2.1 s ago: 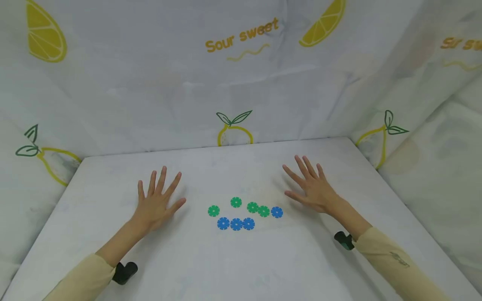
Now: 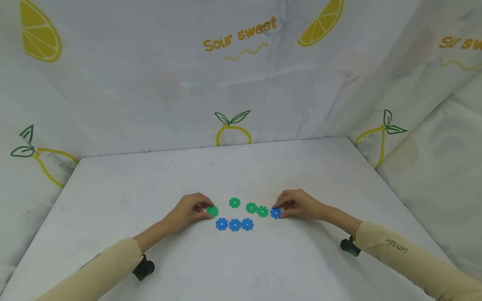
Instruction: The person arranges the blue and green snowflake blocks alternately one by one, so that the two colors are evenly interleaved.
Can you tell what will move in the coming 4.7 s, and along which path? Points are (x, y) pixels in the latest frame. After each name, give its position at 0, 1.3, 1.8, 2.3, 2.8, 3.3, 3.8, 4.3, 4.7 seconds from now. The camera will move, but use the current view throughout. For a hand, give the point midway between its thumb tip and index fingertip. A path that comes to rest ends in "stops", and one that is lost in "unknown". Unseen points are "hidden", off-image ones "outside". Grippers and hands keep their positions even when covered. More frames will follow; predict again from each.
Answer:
green snowflake block: (212, 212) (191, 179) stops
blue snowflake block: (276, 212) (276, 213) (276, 213) (276, 213) (276, 213) (277, 207) (268, 194) (254, 184) (237, 176)
left hand: (218, 213) (194, 180) stops
right hand: (283, 214) (282, 214) (282, 214) (282, 214) (282, 214) (284, 207) (277, 194) (262, 184) (244, 177)

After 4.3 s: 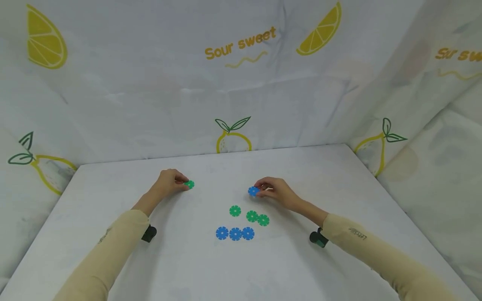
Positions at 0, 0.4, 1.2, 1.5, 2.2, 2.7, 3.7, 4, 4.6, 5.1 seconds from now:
blue snowflake block: (254, 191) (237, 184) (210, 182) (205, 181) (201, 183) stops
left hand: (192, 185) (192, 185) (193, 185) (193, 185) (192, 184) (192, 184) (194, 183) (197, 181) (203, 183) (203, 183)
right hand: (262, 192) (244, 185) (218, 182) (212, 181) (208, 183) (206, 183) (208, 180) (217, 180) (255, 193) (271, 213)

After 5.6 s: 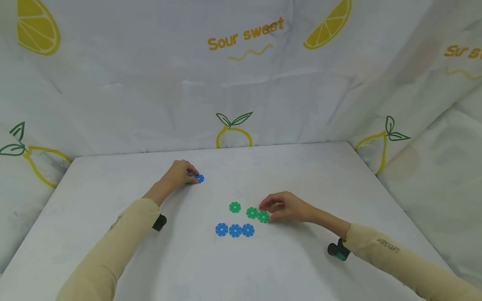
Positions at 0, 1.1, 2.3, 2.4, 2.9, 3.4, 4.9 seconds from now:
green snowflake block: (264, 217) (264, 228) (265, 216) (263, 211) (250, 191) (239, 177) (211, 178)
right hand: (270, 216) (270, 230) (271, 218) (270, 212) (257, 192) (246, 178) (216, 178)

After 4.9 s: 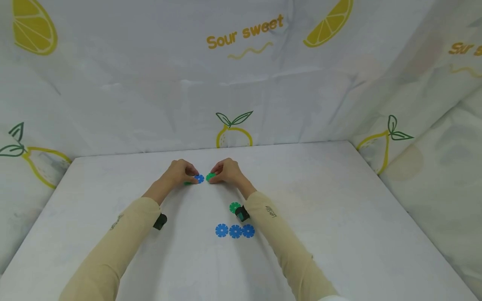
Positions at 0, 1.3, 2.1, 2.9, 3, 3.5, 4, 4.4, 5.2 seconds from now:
blue snowflake block: (249, 231) (249, 231) (249, 231) (249, 231) (249, 231) (249, 231) (248, 231) (249, 244) (250, 248)
left hand: (202, 179) (203, 180) (211, 177) (214, 180) stops
right hand: (216, 178) (215, 178) (220, 174) (243, 213) (249, 219) (255, 231) (253, 228) (254, 239) (255, 251)

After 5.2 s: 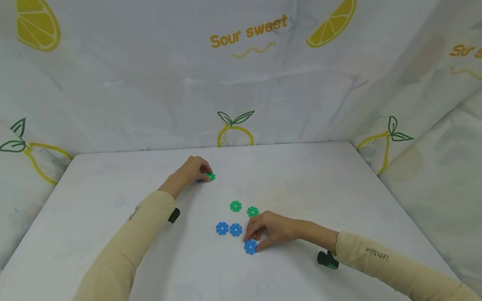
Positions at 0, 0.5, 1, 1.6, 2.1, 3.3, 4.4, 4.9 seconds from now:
blue snowflake block: (251, 247) (251, 247) (251, 244) (251, 224) (248, 200) (223, 175) (220, 174) (219, 175)
right hand: (256, 249) (256, 249) (256, 247) (258, 228) (254, 204) (230, 176) stops

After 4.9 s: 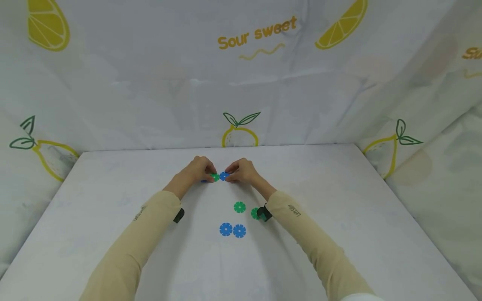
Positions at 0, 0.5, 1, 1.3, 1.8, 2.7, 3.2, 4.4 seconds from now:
right hand: (231, 176) (231, 176) (231, 176) (239, 172) (254, 182) (260, 207) (262, 213) (265, 216)

